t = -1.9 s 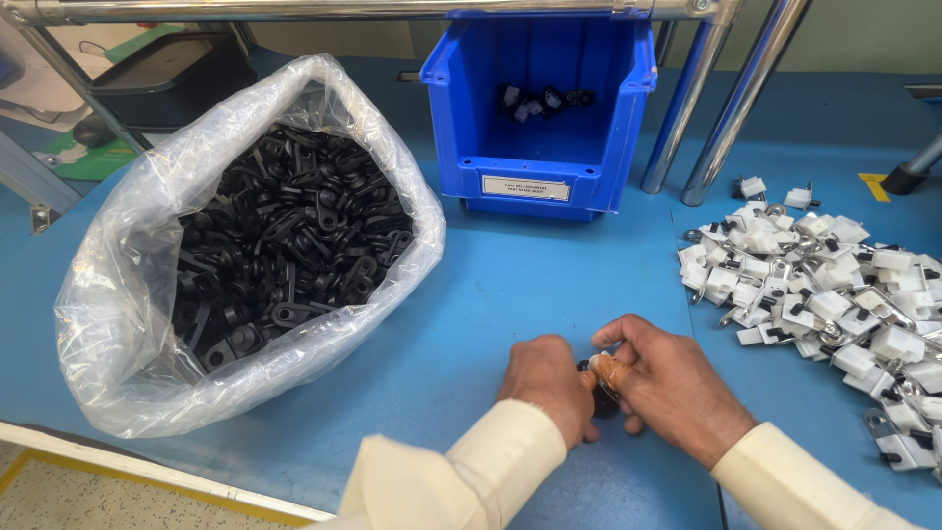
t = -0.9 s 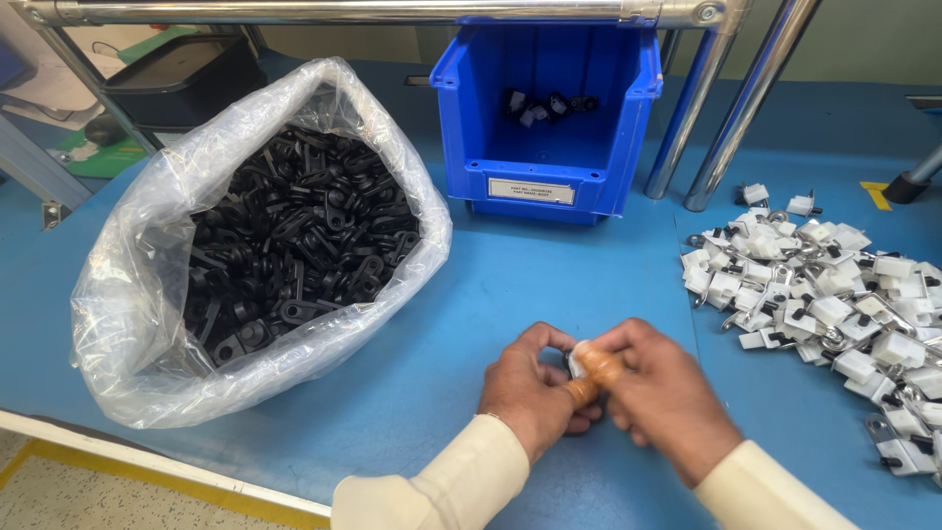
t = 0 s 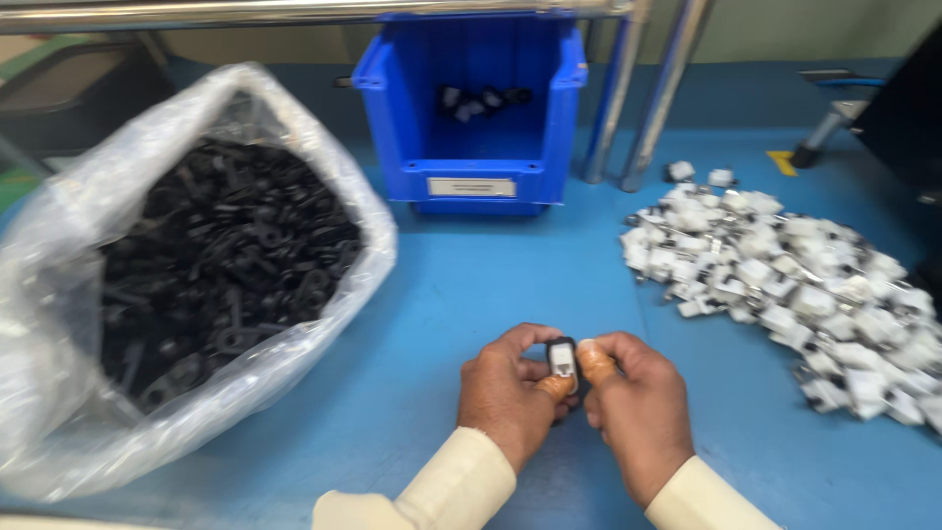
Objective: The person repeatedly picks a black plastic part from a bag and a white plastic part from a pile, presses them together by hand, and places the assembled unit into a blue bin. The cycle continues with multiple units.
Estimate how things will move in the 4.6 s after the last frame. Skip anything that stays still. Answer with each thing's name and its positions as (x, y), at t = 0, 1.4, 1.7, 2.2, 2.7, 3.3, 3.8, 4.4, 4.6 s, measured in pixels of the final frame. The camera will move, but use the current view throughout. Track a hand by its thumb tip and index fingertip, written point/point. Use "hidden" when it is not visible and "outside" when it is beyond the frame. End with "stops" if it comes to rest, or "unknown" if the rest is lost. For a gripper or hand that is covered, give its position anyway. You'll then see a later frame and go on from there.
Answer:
black plastic part: (562, 362) (565, 383) (559, 386) (520, 380) (457, 358) (601, 409) (588, 412) (569, 379) (563, 383)
white plastic part with metal tab: (562, 359) (560, 378) (559, 389) (520, 382) (454, 362) (595, 413) (587, 422) (571, 388) (565, 392)
left hand: (570, 375)/(564, 338) (566, 391)/(553, 366) (568, 404)/(558, 380) (524, 390)/(525, 372) (465, 367)/(462, 355) (603, 429)/(602, 414) (587, 429)/(582, 416) (567, 397)/(575, 396) (555, 408)/(564, 402)
right hand: (587, 352)/(579, 363) (609, 382)/(588, 394) (594, 403)/(588, 401) (558, 360)/(545, 374) (515, 245)/(514, 222) (631, 420)/(625, 418) (637, 405)/(621, 408) (607, 375)/(596, 388) (598, 371)/(585, 390)

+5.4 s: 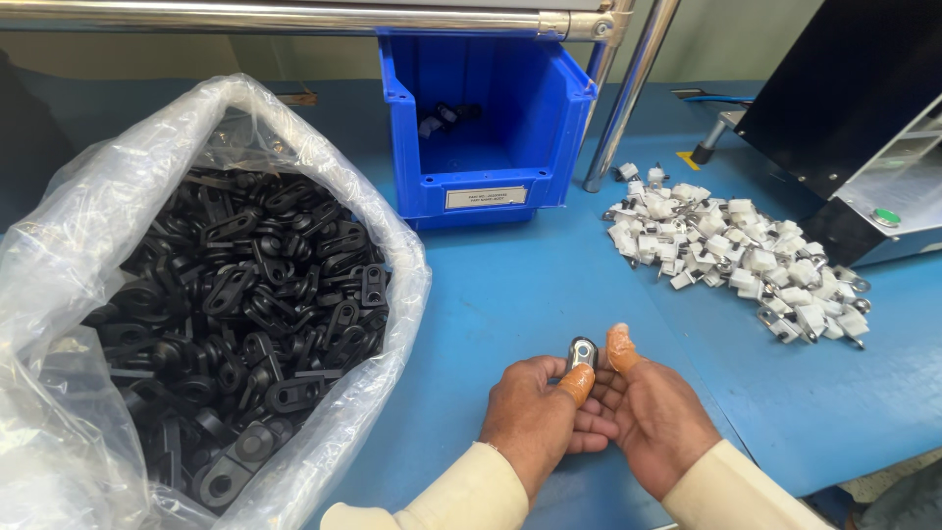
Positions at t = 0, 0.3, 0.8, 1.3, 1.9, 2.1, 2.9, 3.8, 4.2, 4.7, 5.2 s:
black plastic part: (581, 356) (574, 364) (570, 364) (562, 334) (533, 333) (562, 331) (508, 200) hidden hidden hidden hidden
white plastic part with metal tab: (583, 358) (577, 364) (574, 363) (564, 335) (533, 331) (565, 329) (511, 197) hidden hidden hidden hidden
white plastic part with metal tab: hidden hidden hidden hidden hidden hidden hidden (615, 247) (564, 302) (567, 323) (574, 330)
left hand: (581, 368)/(593, 381) (583, 375)/(581, 382) (587, 371)/(584, 390) (575, 342)/(576, 352) (532, 327)/(545, 350) (576, 333)/(576, 345) (530, 396)/(504, 372) (501, 393)/(497, 380) (330, 302)/(325, 285) (305, 302)/(278, 291) (313, 280)/(329, 261)
right hand: (615, 335)/(593, 361) (589, 334)/(584, 361) (575, 336)/(575, 361) (577, 329)/(571, 354) (586, 350)/(569, 339) (581, 327)/(563, 316) (536, 194)/(524, 191) (616, 261)/(610, 237) (569, 311)/(560, 283) (565, 335)/(563, 303) (571, 339)/(574, 307)

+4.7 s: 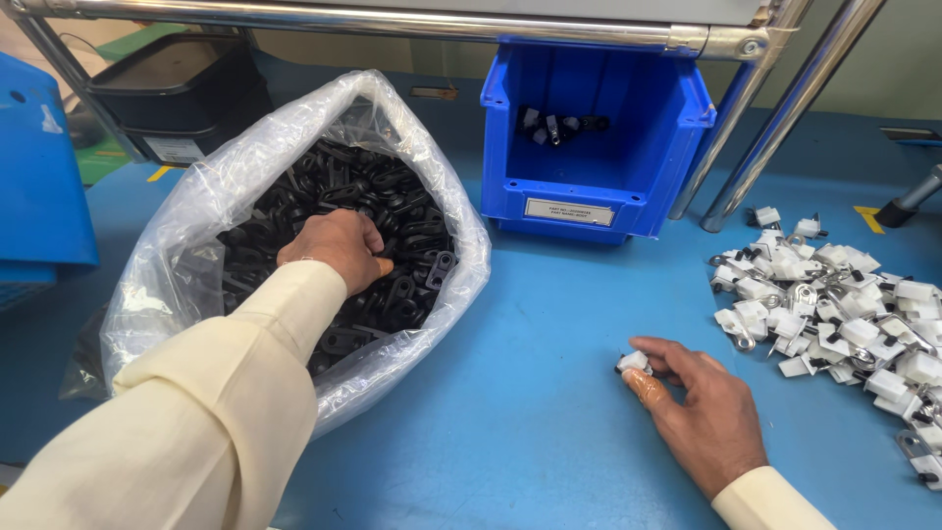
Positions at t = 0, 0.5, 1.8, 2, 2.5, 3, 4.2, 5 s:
white plastic part with metal tab: (633, 364) (638, 373) (610, 387) (608, 384) (607, 382) (602, 388) (588, 383) (588, 374)
left hand: (390, 269)/(374, 254) (396, 252)/(415, 239) (584, 392)/(576, 412) (572, 385)/(579, 401) (590, 387)/(577, 391) (596, 405)/(574, 412) (591, 403)/(578, 418) (573, 389)/(585, 413)
right hand: (626, 375)/(635, 342) (631, 381)/(646, 350) (608, 401)/(618, 369) (605, 401)/(614, 370) (602, 393)/(604, 372) (607, 399)/(599, 365) (590, 386)/(579, 362) (590, 375)/(576, 359)

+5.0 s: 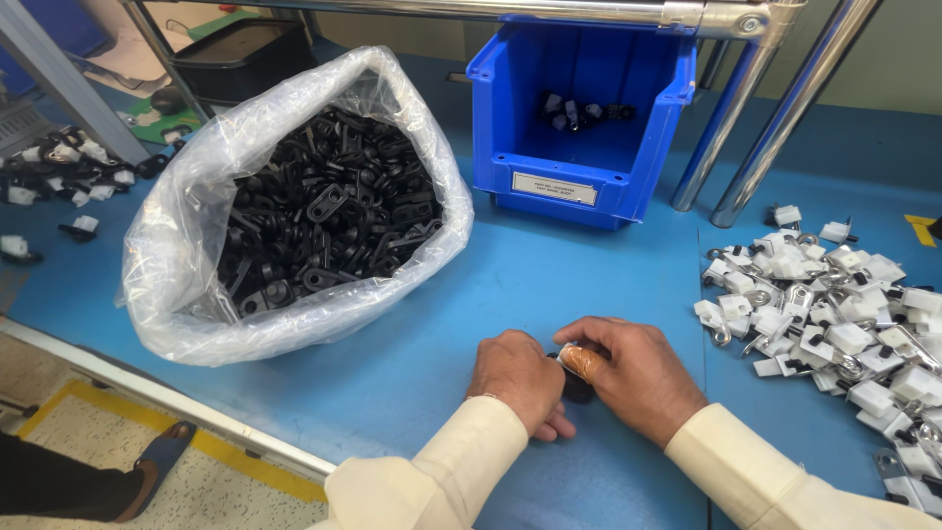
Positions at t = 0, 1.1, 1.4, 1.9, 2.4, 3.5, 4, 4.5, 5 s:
black plastic part: (575, 384) (559, 366) (558, 361) (569, 367) (559, 366) (561, 374) (578, 372) (573, 361) (552, 368)
left hand: (547, 364)/(557, 390) (574, 383)/(550, 351) (576, 372)/(557, 385) (573, 374)/(570, 379) (553, 380)/(556, 343) (564, 388)/(553, 353) (584, 384)/(570, 353) (581, 364)/(558, 348) (584, 368)/(552, 357)
right hand: (569, 355)/(561, 339) (567, 347)/(570, 358) (571, 347)/(573, 359) (574, 347)/(580, 354) (582, 350)/(580, 375) (605, 384)/(596, 386) (617, 367)/(601, 381) (619, 354)/(601, 379) (602, 357)/(593, 381)

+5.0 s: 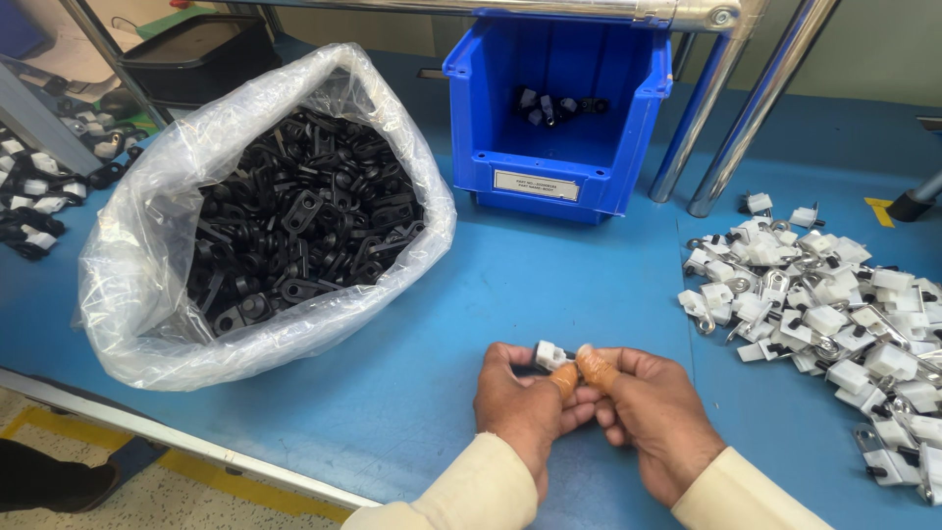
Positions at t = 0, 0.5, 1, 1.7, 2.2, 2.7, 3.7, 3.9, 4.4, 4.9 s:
white plastic part with metal tab: (551, 355) (569, 371) (575, 369) (596, 345) (586, 338) (582, 341) (588, 350) (580, 354) (550, 225) hidden
black plastic part: (542, 365) (570, 369) (574, 365) (596, 343) (583, 339) (582, 341) (587, 351) (579, 357) (545, 230) hidden
left hand: (574, 364)/(542, 354) (572, 375)/(572, 367) (582, 377)/(577, 364) (585, 343)/(587, 348) (583, 347)/(581, 350) (570, 332)/(585, 346) (586, 350)/(568, 350) (592, 381)/(570, 344) (521, 408)/(511, 375) (500, 391)/(504, 374)
right hand: (591, 350)/(582, 375) (603, 337)/(584, 352) (604, 343)/(596, 361) (618, 326)/(604, 343) (605, 340)/(584, 348) (596, 354)/(587, 365) (606, 338)/(590, 336) (610, 345)/(597, 342) (572, 216)/(561, 208) (731, 311)/(728, 268)

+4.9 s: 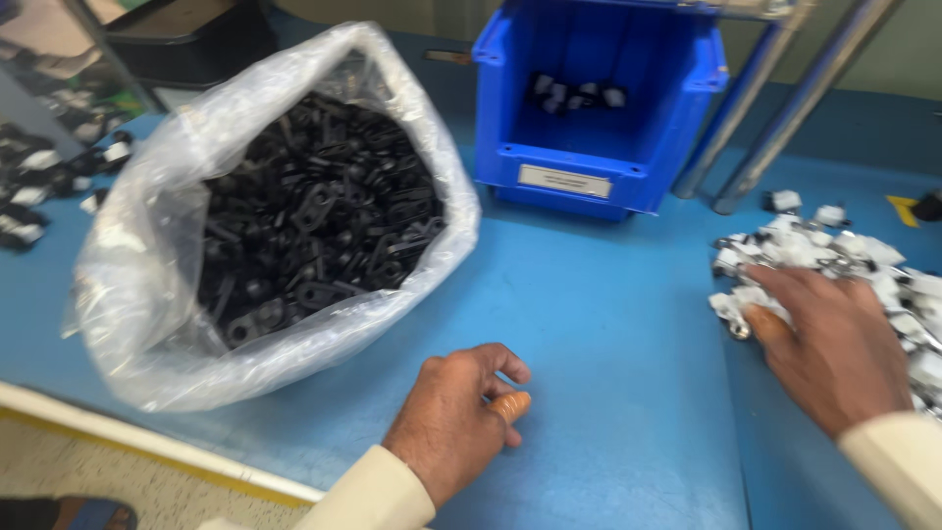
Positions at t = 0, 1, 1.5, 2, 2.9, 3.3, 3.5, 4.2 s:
white plastic part with metal tab: (726, 308) (665, 339) (666, 324) (675, 312) (676, 338) (672, 369) (668, 360) (640, 371)
black plastic part: hidden hidden (366, 204) (504, 286) (557, 382) (622, 401) stops
left hand: (525, 398)/(526, 379) (396, 237)/(384, 231) (362, 202)/(357, 194) (513, 287)/(506, 259) (556, 359)/(535, 360) (614, 380)/(589, 379) (615, 379)/(590, 380) (604, 386)/(597, 402)
right hand: (755, 313)/(754, 268) (652, 350)/(667, 314) (646, 337)/(669, 304) (656, 326)/(673, 298) (667, 352)/(683, 329) (661, 379)/(678, 353) (656, 366)/(670, 346) (631, 380)/(643, 355)

